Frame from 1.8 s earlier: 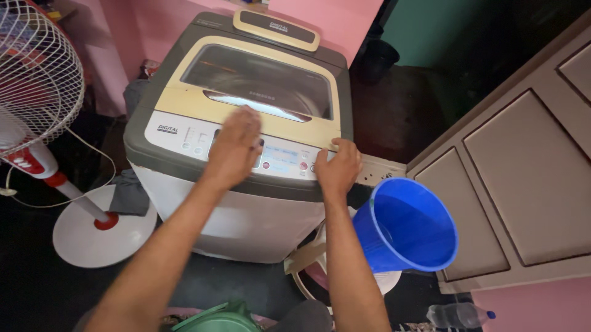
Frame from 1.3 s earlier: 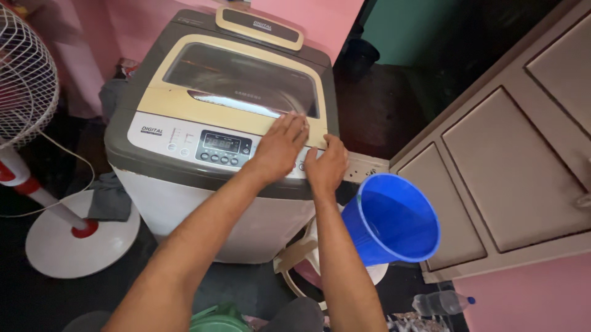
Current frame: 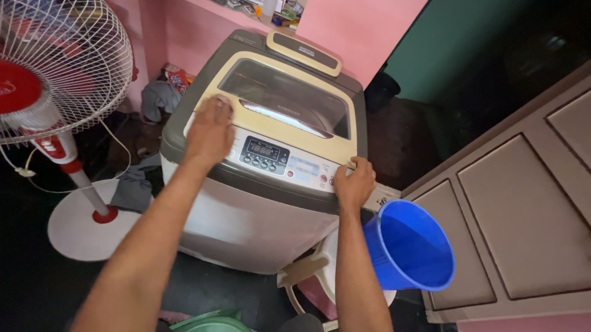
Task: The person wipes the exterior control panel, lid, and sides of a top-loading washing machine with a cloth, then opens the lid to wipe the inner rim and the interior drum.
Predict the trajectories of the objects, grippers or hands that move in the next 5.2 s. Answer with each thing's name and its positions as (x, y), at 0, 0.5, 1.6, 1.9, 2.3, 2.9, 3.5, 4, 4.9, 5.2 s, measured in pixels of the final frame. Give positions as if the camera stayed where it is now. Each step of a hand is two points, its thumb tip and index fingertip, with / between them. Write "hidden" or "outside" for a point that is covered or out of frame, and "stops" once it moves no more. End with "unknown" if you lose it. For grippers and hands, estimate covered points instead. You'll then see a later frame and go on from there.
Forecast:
small pinkish-brown cloth: (216, 103) (297, 141) (351, 150) (358, 163) (317, 173) (328, 181) (342, 172) (346, 169) (337, 134) (339, 133)
left hand: (231, 128)/(227, 105) (311, 175)/(306, 134) (291, 194)/(288, 137) (291, 194)/(287, 140) (286, 163)/(289, 140) (283, 163)/(286, 141) (285, 160)/(289, 137) (289, 157)/(291, 134) (295, 149)/(266, 120) (296, 148)/(267, 120)
right hand: (345, 166)/(354, 159) (340, 160)/(350, 156) (343, 157)/(350, 141) (345, 175)/(353, 158) (296, 195)/(308, 170) (317, 194)/(325, 174) (340, 180)/(357, 158) (341, 181)/(358, 158) (335, 142)/(345, 123) (337, 142)/(344, 124)

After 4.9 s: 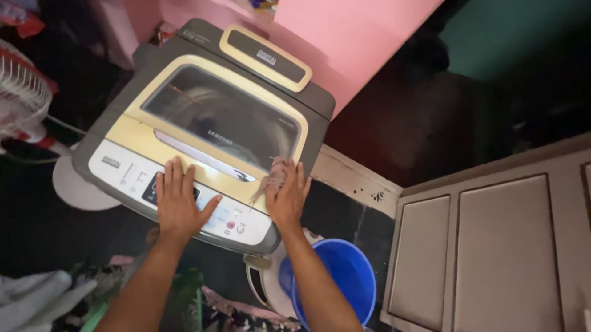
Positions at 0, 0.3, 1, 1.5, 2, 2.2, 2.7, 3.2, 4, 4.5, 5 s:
small pinkish-brown cloth: (275, 175) (275, 176) (278, 172) (278, 169) (281, 146) (293, 129) (295, 152) (296, 166) (294, 171) (282, 177) (288, 152)
left hand: (218, 196)/(188, 164) (222, 194)/(191, 163) (220, 194)/(191, 165) (220, 193)/(191, 164) (238, 207)/(220, 181) (294, 214)/(267, 191) (307, 200)/(270, 190) (310, 203)/(275, 189) (304, 188)/(277, 186) stops
right hand: (271, 184)/(288, 162) (273, 185)/(283, 166) (279, 188)/(279, 165) (278, 186)/(279, 165) (284, 160)/(274, 140) (293, 139)/(291, 120) (299, 166)/(293, 149) (304, 177)/(297, 160) (303, 175)/(292, 172) (298, 186)/(285, 181) (293, 165)/(282, 154)

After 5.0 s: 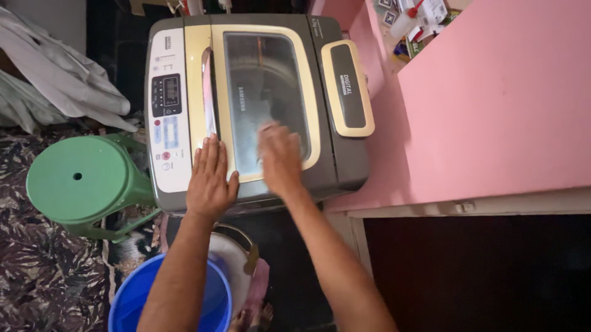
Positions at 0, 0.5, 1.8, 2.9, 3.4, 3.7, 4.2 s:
small pinkish-brown cloth: (268, 135) (285, 121) (269, 144) (252, 164) (254, 163) (282, 132) (250, 76)
left hand: (235, 172)/(220, 141) (235, 172)/(220, 141) (237, 174)/(220, 142) (236, 175)/(224, 144) (266, 180)/(260, 155) (310, 155)/(302, 133) (263, 91)/(263, 67)
right hand: (259, 149)/(259, 129) (279, 134)/(283, 111) (267, 158)/(261, 142) (325, 148)/(344, 124) (321, 145)/(342, 119) (322, 148)/(343, 124) (324, 151)/(344, 125)

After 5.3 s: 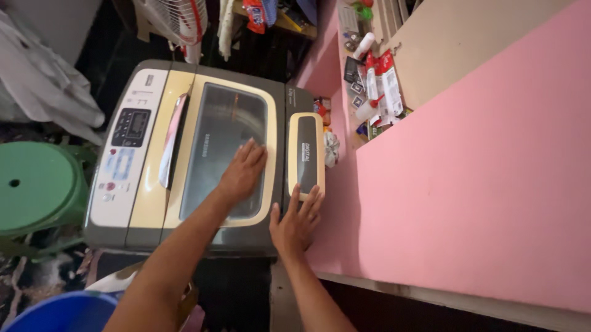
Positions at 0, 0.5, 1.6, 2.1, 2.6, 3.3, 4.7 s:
small pinkish-brown cloth: hidden (217, 90) (195, 207) (226, 188) (252, 172) (253, 170) (210, 166)
left hand: (253, 169)/(266, 151) (228, 108)/(232, 86) (179, 214)/(162, 186) (168, 211)/(158, 183) (172, 208)/(160, 180) (211, 212)/(186, 176) (201, 206)/(188, 173)
right hand: (276, 205)/(299, 184) (281, 205)/(304, 184) (255, 210)/(275, 187) (173, 209)/(164, 180) (247, 184)/(245, 167) (252, 187)/(247, 172) (213, 181)/(201, 163)

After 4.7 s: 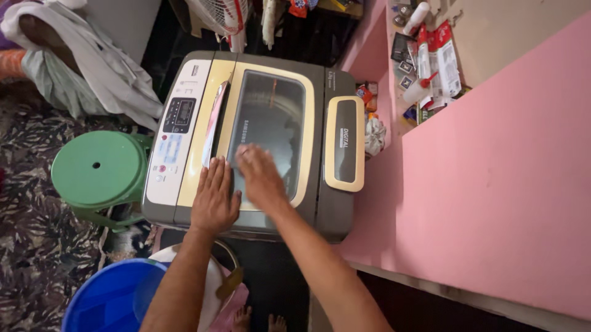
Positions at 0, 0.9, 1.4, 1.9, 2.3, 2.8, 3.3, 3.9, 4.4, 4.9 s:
small pinkish-brown cloth: (245, 154) (266, 157) (267, 170) (272, 153) (273, 176) (276, 139) (293, 189) (321, 113) (314, 174) (338, 126)
right hand: (248, 168)/(237, 152) (265, 176)/(259, 157) (266, 192)/(263, 170) (270, 169)/(266, 152) (267, 200)/(268, 180) (277, 155)/(271, 136) (291, 205)/(287, 189) (318, 123)/(319, 111) (313, 189)/(309, 175) (346, 137)/(336, 122)

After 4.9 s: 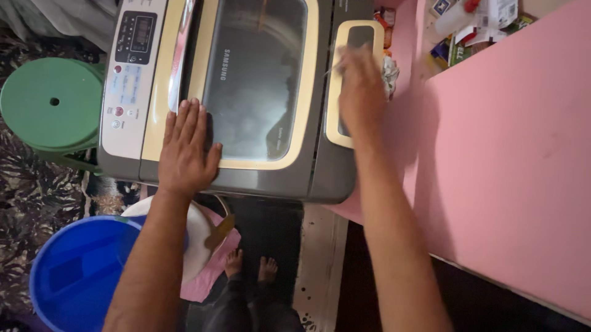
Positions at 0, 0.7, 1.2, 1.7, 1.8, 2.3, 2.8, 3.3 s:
small pinkish-brown cloth: (345, 59) (308, 134) (305, 157) (305, 154) (304, 153) (305, 153) (307, 146) (301, 140)
right hand: (355, 75)/(343, 53) (307, 153)/(307, 129) (303, 173)/(308, 148) (303, 173)/(308, 148) (302, 173)/(307, 148) (302, 172)/(310, 145) (305, 164)/(312, 139) (303, 160)/(306, 134)

